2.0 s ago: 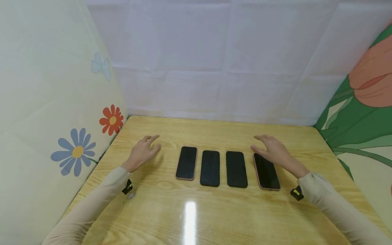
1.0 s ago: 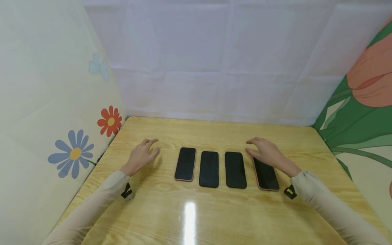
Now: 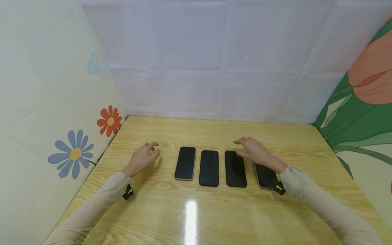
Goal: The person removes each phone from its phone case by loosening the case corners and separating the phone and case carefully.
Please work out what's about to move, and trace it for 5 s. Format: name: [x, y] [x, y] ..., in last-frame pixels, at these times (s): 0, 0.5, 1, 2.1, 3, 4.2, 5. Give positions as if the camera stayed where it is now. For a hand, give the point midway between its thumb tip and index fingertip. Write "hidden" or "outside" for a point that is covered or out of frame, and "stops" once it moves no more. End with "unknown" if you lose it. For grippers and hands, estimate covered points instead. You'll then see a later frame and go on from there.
left hand: [160, 148] [162, 150] [164, 153] [172, 156] [180, 162] stops
right hand: [236, 147] [229, 148] [221, 149] [202, 150] [196, 152] [195, 154] [194, 145]

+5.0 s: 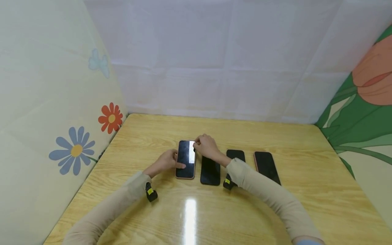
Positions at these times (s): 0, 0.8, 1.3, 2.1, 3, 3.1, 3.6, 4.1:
black-screen smartphone with light edges: [186, 159] [187, 158] [189, 155] [190, 153] [192, 152] [192, 152] [191, 149] [192, 147]
pink phone case: [186, 160] [187, 159] [189, 155] [190, 153] [192, 152] [192, 152] [191, 150] [192, 147]
left hand: [184, 162] [185, 156] [187, 153] [189, 148] [192, 146] [192, 146] [190, 144] [190, 143]
right hand: [196, 144] [199, 142] [200, 141] [202, 141] [204, 138] [204, 138] [204, 134] [203, 139]

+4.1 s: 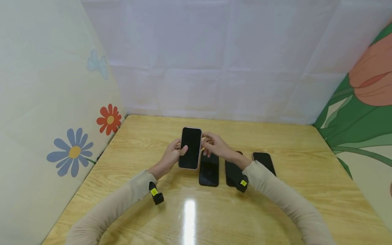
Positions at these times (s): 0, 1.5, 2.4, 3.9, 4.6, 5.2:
black-screen smartphone with light edges: [190, 148] [190, 142] [192, 142] [186, 141] [190, 143] [192, 144]
pink phone case: [190, 148] [190, 143] [192, 143] [186, 141] [190, 143] [191, 144]
left hand: [189, 144] [188, 139] [190, 141] [184, 138] [187, 139] [189, 141]
right hand: [201, 140] [199, 156] [198, 154] [198, 156] [203, 147] [204, 145]

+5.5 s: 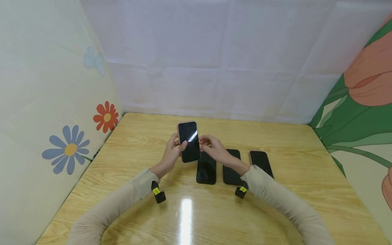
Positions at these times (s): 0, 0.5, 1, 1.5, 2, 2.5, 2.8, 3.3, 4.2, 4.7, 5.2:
black-screen smartphone with light edges: [189, 142] [189, 142] [192, 144] [194, 145] [195, 146] [195, 147] [195, 148] [195, 148] [199, 140] [204, 136] [210, 132]
pink phone case: [189, 142] [189, 142] [191, 144] [193, 145] [193, 146] [193, 147] [193, 148] [192, 148] [182, 154] [181, 160] [182, 162]
left hand: [187, 139] [187, 140] [189, 142] [191, 142] [191, 142] [189, 144] [188, 144] [189, 145] [176, 149] [176, 153] [178, 155]
right hand: [202, 143] [201, 143] [199, 144] [202, 145] [202, 146] [202, 145] [202, 145] [202, 146] [206, 137] [212, 133] [217, 132]

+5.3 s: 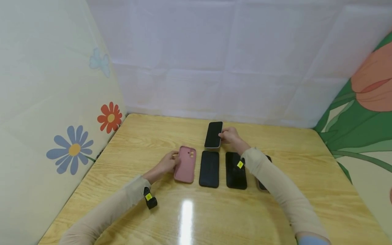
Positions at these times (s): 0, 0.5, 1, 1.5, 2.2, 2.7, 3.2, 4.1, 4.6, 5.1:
left hand: [180, 157] [179, 158] [178, 157] [178, 156] [180, 159] [184, 160] [190, 160] [197, 163] [200, 163] [202, 163]
right hand: [221, 135] [220, 135] [221, 133] [221, 132] [221, 134] [217, 136] [217, 139] [217, 147] [216, 150] [218, 152]

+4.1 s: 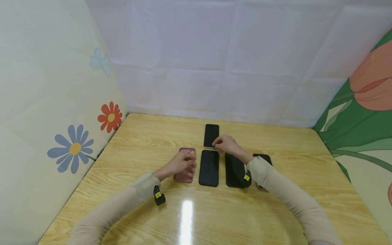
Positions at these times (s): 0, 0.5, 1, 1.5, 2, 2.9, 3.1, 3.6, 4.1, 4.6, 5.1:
smartphone in black case: [209, 168] [209, 168] [209, 168] [209, 168] [209, 168] [209, 165] [209, 166] [206, 164] [205, 162] stops
left hand: [197, 162] [200, 162] [201, 162] [203, 164] [203, 164] [201, 162] [202, 161] [203, 160] [203, 155] stops

